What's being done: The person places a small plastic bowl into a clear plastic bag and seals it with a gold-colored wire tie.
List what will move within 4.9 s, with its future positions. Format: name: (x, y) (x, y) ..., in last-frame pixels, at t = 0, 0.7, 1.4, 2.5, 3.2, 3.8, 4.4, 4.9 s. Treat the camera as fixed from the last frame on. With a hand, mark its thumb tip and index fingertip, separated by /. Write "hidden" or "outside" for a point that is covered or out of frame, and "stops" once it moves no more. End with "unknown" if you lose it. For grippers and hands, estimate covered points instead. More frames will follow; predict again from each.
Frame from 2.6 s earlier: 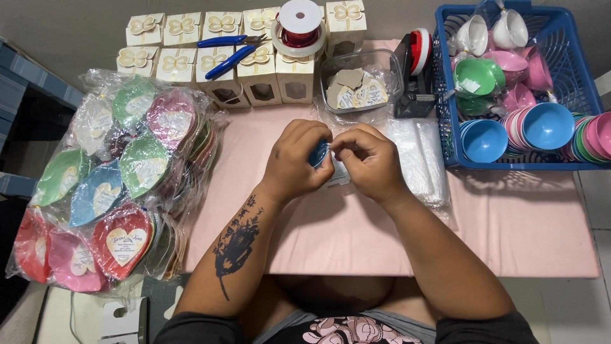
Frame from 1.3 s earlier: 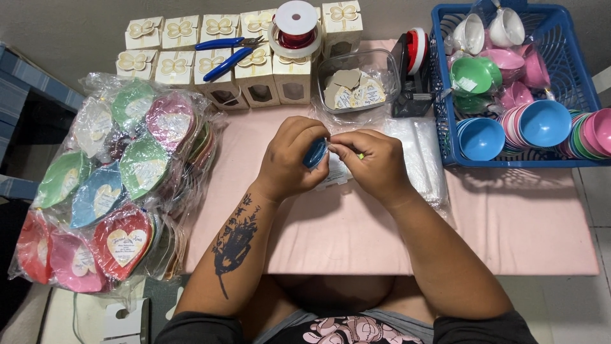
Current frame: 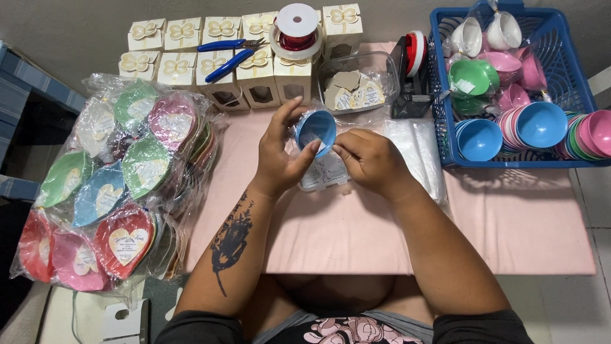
small blue bowl in clear bag: (316, 132) (319, 133) (317, 135) (316, 144) (318, 149) (319, 147) (315, 157) (318, 169)
left hand: (319, 141)/(297, 99) (305, 131)/(308, 101) (323, 141)/(317, 109) (322, 149)/(331, 120) (331, 149)/(330, 134) (329, 148)/(325, 146) (321, 155)/(325, 147) (334, 161)/(330, 151)
right hand: (334, 144)/(334, 148) (341, 137)/(340, 142) (345, 135)/(340, 146) (340, 138)/(337, 140) (336, 142)/(333, 143) (337, 143)/(332, 145) (325, 150)/(323, 152) (334, 148)/(330, 150)

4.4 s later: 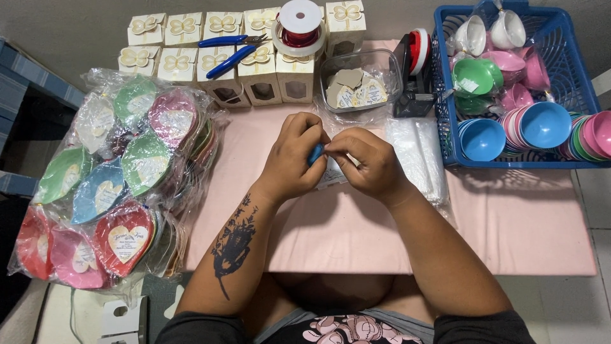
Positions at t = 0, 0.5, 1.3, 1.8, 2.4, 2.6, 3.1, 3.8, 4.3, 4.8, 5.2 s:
small blue bowl in clear bag: (317, 154) (320, 167) (324, 171) (327, 172) (327, 170) (321, 165) (323, 165) stops
gold wire twist tie: hidden hidden hidden hidden hidden hidden hidden hidden (362, 148) (348, 135) (341, 143)
left hand: (323, 152)/(327, 144) (336, 159)/(332, 149) (339, 153)/(342, 153) (342, 159)/(341, 158) (341, 154)/(339, 156) (332, 147)/(331, 151) (333, 147)/(331, 151) (336, 150)/(332, 153) (334, 149)/(332, 152) (334, 145)/(333, 149) (337, 148)/(337, 146)
right hand: (328, 148)/(326, 149) (336, 145)/(333, 147) (342, 144)/(337, 137) (346, 141)/(342, 130) (356, 131)/(353, 118) (381, 115)/(378, 112) (374, 146)/(374, 149) (368, 150)/(371, 151) (367, 150)/(365, 146) (354, 130)/(354, 122) (342, 134)/(344, 130)

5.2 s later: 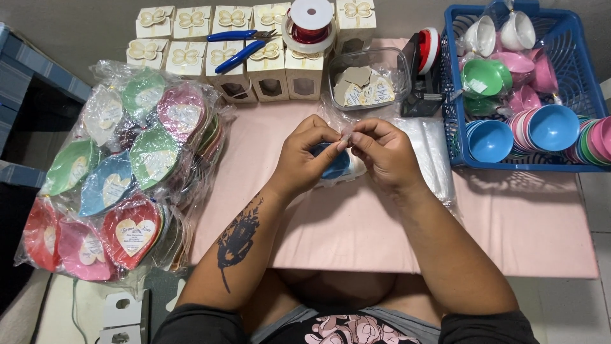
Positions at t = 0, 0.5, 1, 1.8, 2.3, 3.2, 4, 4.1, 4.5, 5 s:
left hand: (344, 144)/(344, 142) (342, 138)/(338, 129) (341, 145)/(337, 139) (341, 143)/(341, 136) (341, 140)/(341, 133) (334, 139)/(344, 141) (339, 141)/(338, 138) stops
right hand: (349, 131)/(350, 126) (347, 134)/(345, 130) (343, 147)/(346, 119) (348, 138)/(351, 130) stops

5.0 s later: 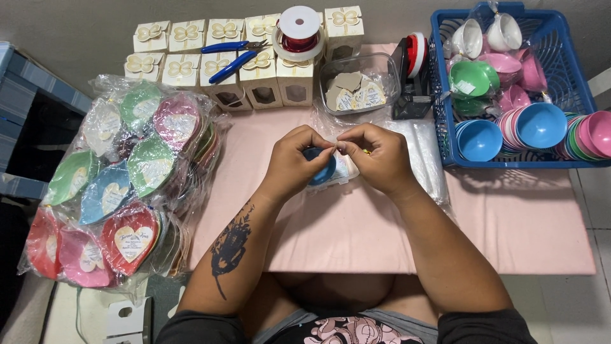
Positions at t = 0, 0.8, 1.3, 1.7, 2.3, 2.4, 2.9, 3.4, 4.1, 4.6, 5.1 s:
small blue bowl in clear bag: (321, 166) (323, 168) (322, 164) (320, 162) (320, 157) (320, 156) (320, 151) (315, 154) (317, 156) (330, 154) (332, 154)
gold wire twist tie: (336, 145) (336, 142) (335, 145) (337, 147) (341, 141) (340, 141) (332, 140) (335, 142) (333, 143) (344, 138) (346, 134)
left hand: (332, 151)/(330, 147) (332, 150)/(330, 145) (330, 146)/(328, 143) (333, 146)/(330, 148) (336, 139)/(337, 142) (335, 139)/(336, 142) (331, 144)/(327, 138) (329, 140)/(326, 140) (331, 144)/(332, 137) (334, 147)/(346, 139) (337, 147)/(349, 134)
right hand: (340, 141)/(341, 136) (344, 135)/(340, 131) (338, 147)/(345, 118) (342, 147)/(351, 122) (347, 138)/(351, 115) (346, 138)/(350, 113) (345, 141)/(344, 106) (339, 145)/(341, 114) (338, 145)/(337, 140) (348, 139)/(345, 135) (350, 132)/(348, 127)

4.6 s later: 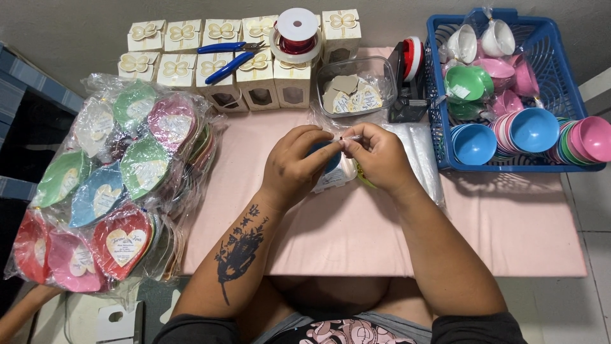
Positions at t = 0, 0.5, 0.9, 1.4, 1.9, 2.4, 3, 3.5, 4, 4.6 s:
small blue bowl in clear bag: (327, 157) (328, 156) (334, 159) (329, 162) (324, 164) (323, 171) (335, 177) (338, 186) (338, 184) (345, 140)
gold wire twist tie: (341, 140) (342, 137) (341, 133) (339, 138) (334, 143) (328, 149) (335, 153) (335, 155) (334, 155) hidden
left hand: (331, 149)/(343, 141) (334, 150)/(346, 136) (333, 144)/(341, 130) (335, 144)/(335, 135) (332, 147)/(329, 141) (328, 154)/(325, 150) (338, 158)/(335, 154) (338, 164)/(333, 164) (338, 162)/(333, 162) (309, 146)/(316, 128)
right hand: (344, 141)/(342, 137) (347, 135)/(344, 130) (346, 133)/(345, 130) (343, 134)/(343, 130) (339, 142)/(337, 142) (333, 148)/(330, 146) (339, 146)/(337, 147) (336, 149)/(338, 155) (337, 150)/(338, 152) (374, 119)/(371, 117)

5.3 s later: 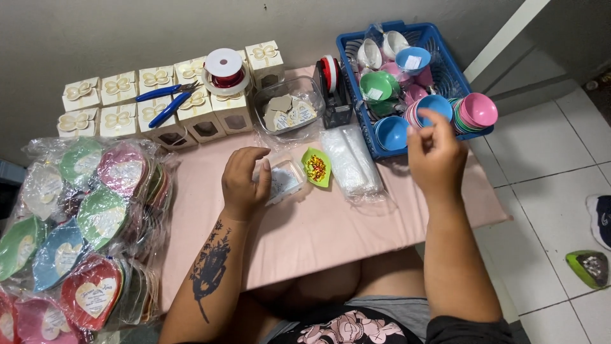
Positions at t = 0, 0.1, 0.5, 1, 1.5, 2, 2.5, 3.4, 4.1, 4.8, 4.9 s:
empty clear plastic bag: hidden hidden hidden hidden hidden hidden hidden (439, 207) (289, 154) (305, 163) (293, 162)
left hand: (264, 161)/(269, 151) (270, 166)/(273, 155) (345, 202)/(349, 181) (357, 183)/(352, 183) (364, 181)/(358, 183) (365, 190)/(361, 187) (361, 184)/(359, 174) (355, 203)/(359, 176) (277, 153)/(285, 157) (267, 168)/(283, 154) (271, 171)/(288, 159)
right hand: (415, 129)/(421, 113) (405, 165)/(399, 162) (370, 202)/(366, 196) (369, 196)/(363, 184) (368, 181)/(367, 178) (370, 173)/(367, 177) (372, 181)/(372, 189) (455, 198)/(453, 199) (304, 158)/(305, 139) (332, 148)/(329, 141) (360, 131)/(355, 128)

